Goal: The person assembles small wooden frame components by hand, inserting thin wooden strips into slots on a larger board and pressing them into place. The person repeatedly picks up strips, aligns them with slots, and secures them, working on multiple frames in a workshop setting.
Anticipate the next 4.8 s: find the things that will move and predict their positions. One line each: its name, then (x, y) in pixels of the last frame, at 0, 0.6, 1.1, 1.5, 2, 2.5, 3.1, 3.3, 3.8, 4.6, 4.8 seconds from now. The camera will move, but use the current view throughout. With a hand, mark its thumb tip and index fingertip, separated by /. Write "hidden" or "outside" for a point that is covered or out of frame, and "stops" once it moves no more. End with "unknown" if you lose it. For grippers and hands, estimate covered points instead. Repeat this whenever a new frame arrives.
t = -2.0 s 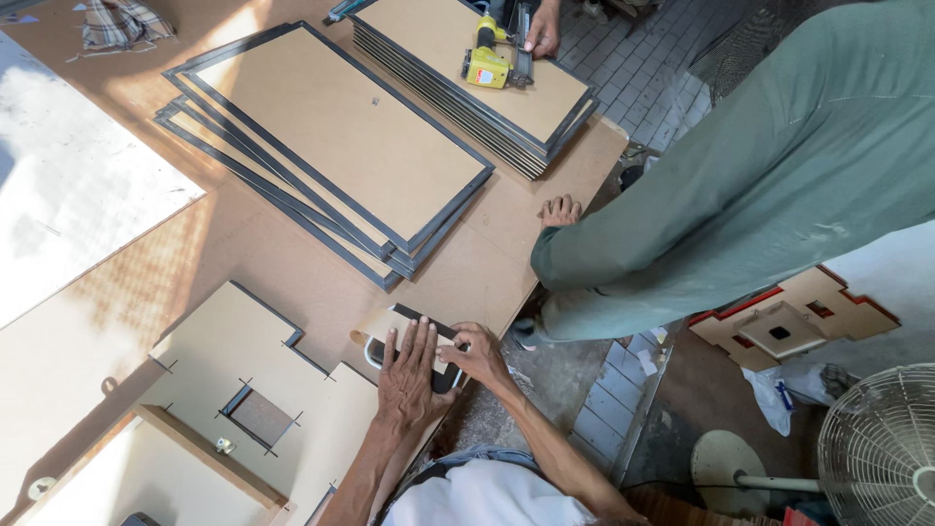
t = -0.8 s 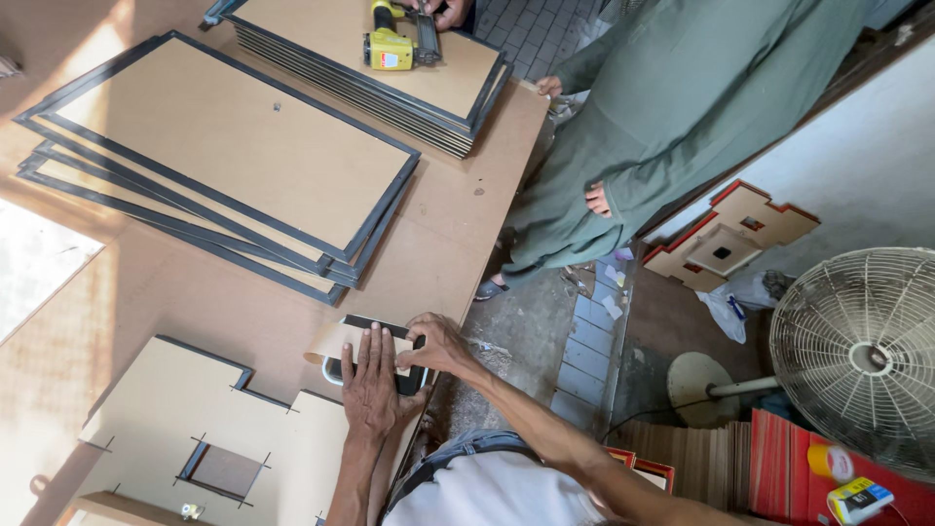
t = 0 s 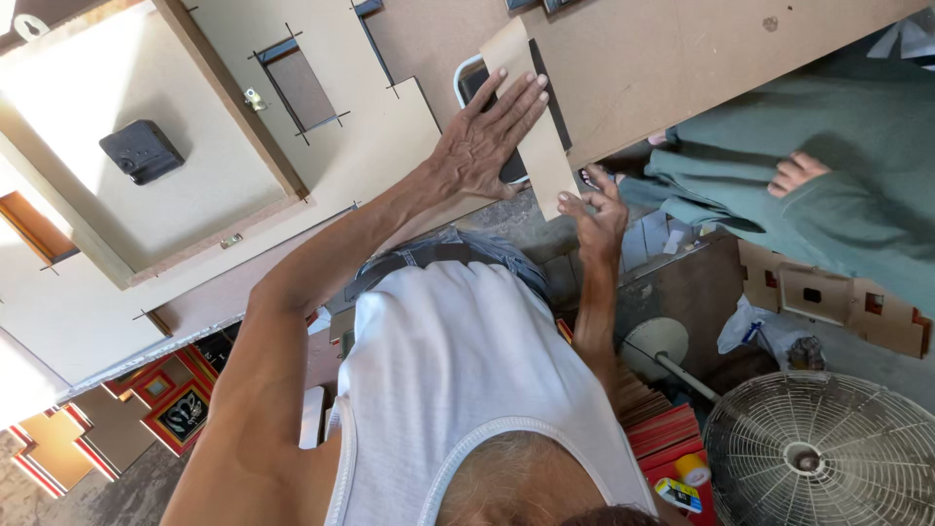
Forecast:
brown paper tape strip: (532, 124) (542, 161) (551, 167) (576, 148) (362, 273) (274, 212) (266, 212) (260, 212) (268, 206) (268, 215) (266, 214)
left hand: (516, 193)/(543, 93) (528, 206)/(542, 109) (558, 137)/(536, 73) (580, 128)/(561, 52) (322, 280)/(320, 280) (206, 247)/(191, 250) (186, 247)/(168, 247) (179, 248)/(160, 245) (184, 244)/(166, 243) (181, 253)/(168, 254) (183, 252)/(168, 253)
right hand: (562, 200)/(567, 200) (579, 244)/(583, 242) (581, 234)/(582, 233) (596, 204)/(602, 206) (404, 264)/(414, 255) (353, 176)/(367, 167) (347, 169)/(359, 165) (348, 169)/(357, 163) (351, 164)/(361, 160) (352, 169)/(370, 154) (354, 171)/(369, 140)

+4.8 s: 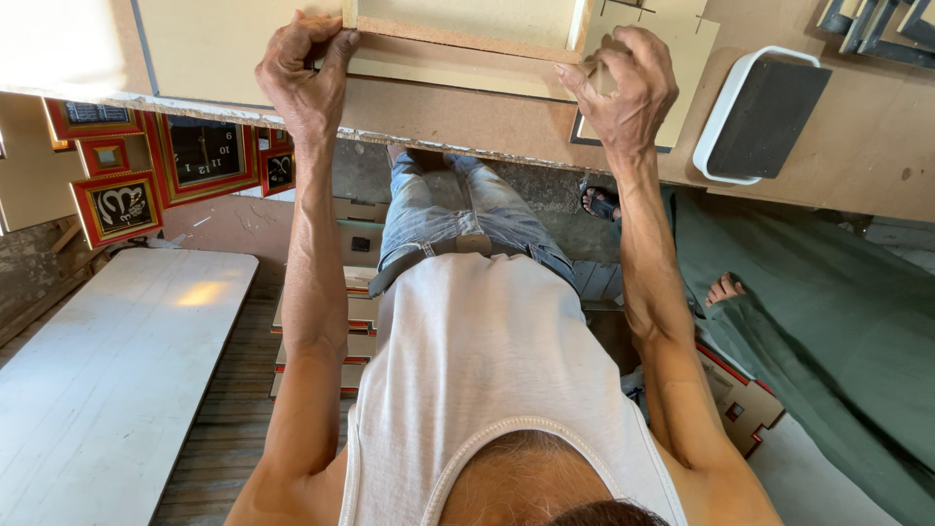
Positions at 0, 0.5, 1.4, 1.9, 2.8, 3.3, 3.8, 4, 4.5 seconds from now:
brown paper tape strip: (460, 57) (409, 52) (453, 47) (459, 46) (468, 54) (466, 53) (461, 48) (468, 53) (470, 54)
left hand: (355, 34)/(338, 23) (360, 28)/(343, 18) (366, 28)/(376, 1) (392, 39)/(383, 9) (424, 101)/(432, 65) (395, 107)/(375, 48) (529, 77)/(533, 45) (558, 69)/(558, 42) (546, 81)/(552, 52)
right hand: (560, 75)/(600, 57) (437, 37)/outside (519, 60)/(538, 43) (534, 54)/(542, 34) (472, 114)/(471, 82) (519, 140)/(533, 86) (547, 133)/(559, 99) (544, 136)/(555, 99) (555, 96)/(563, 79)

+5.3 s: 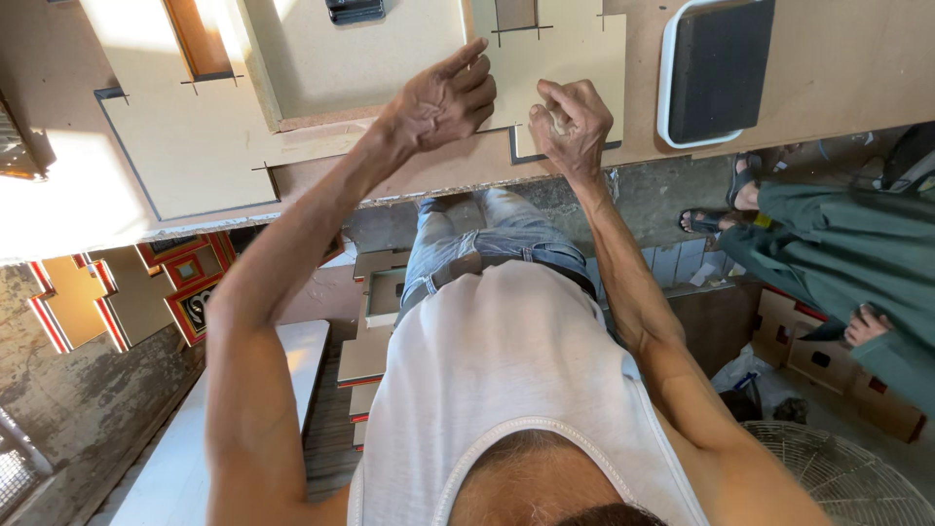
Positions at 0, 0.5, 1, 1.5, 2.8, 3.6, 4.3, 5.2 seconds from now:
wooden clock frame with stepped backing board: (358, 44) (358, 44) (359, 44) (376, 49) outside outside stops
brown paper tape strip: hidden hidden hidden hidden hidden hidden (419, 174) (658, 299)
left hand: (480, 98)/(470, 99) (443, 99)/(463, 44) (289, 112)/(314, 83) (285, 109)/(313, 89) outside outside (418, 181)/(435, 144) (645, 317)/(697, 300)
right hand: (538, 109)/(543, 85) (550, 92)/(548, 73) (557, 89)/(554, 72) (560, 83)/(568, 55) (465, 221)/(447, 184) (484, 223)/(483, 205) (465, 221)/(484, 174) (647, 299)/(659, 282)

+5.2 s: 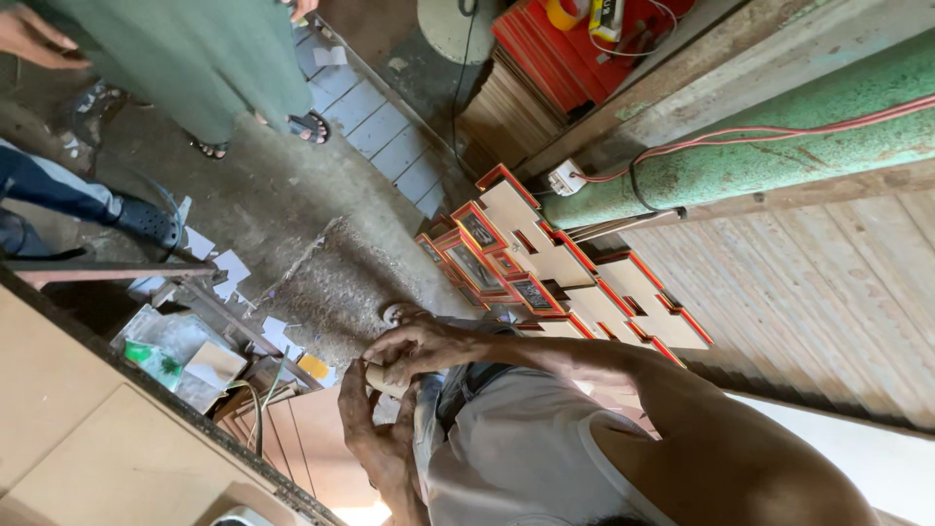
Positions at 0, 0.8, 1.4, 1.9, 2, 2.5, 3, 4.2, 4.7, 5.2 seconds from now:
brown paper tape strip: (386, 378) outside outside (273, 498) (279, 491) outside outside outside outside outside
left hand: (411, 389)/(358, 361) outside outside (312, 499)/(254, 517) (301, 499)/(264, 512) outside outside (279, 497)/(211, 510) (292, 466)/(218, 491) (286, 492)/(206, 519)
right hand: (393, 385)/(369, 359) (289, 504)/(232, 511) outside (278, 458)/(258, 471) (286, 449)/(274, 465) outside outside (233, 491)/(187, 484) (257, 423)/(234, 405) (251, 474)/(219, 469)

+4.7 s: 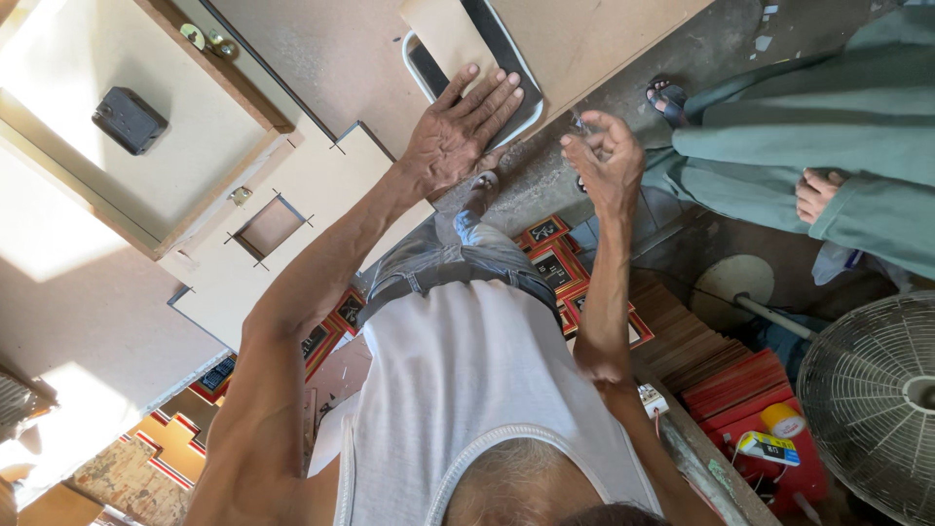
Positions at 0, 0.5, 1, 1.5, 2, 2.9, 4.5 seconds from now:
brown paper tape strip: (456, 44) (431, 46) (455, 59) (466, 69) (448, 42) (519, 116) (542, 144)
left hand: (505, 159)/(520, 90) (508, 167)/(497, 73) (494, 161)/(463, 25) (497, 153)/(433, 20) (507, 155)/(481, 38) (512, 148)/(487, 37) (503, 109)/(503, 46)
right hand: (567, 139)/(585, 116) (533, 133)/(548, 102) (492, 107)/(501, 85) (491, 100)/(510, 67) (491, 104)/(513, 84) (566, 170)/(576, 176) (588, 184)/(595, 189)

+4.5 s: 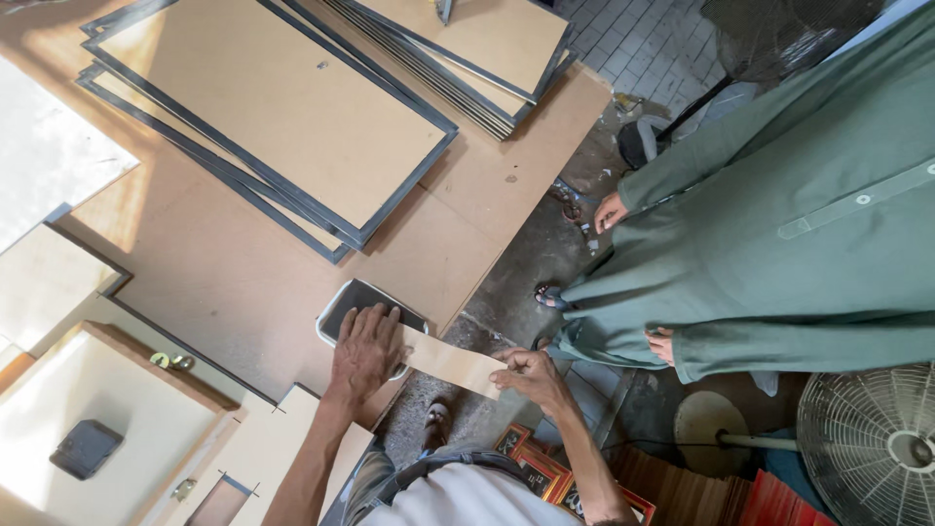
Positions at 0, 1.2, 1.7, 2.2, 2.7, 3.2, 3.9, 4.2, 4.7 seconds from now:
brown paper tape strip: (446, 361) (353, 316) (343, 309) (337, 308) (340, 301) (368, 329) (330, 431) outside outside
right hand: (494, 377)/(502, 379) (405, 341)/(433, 304) (388, 399)/(393, 329) (402, 348)/(408, 313) (641, 276)/(743, 243) outside (418, 408)/(398, 360) outside/(321, 503) (348, 440)/(337, 424)

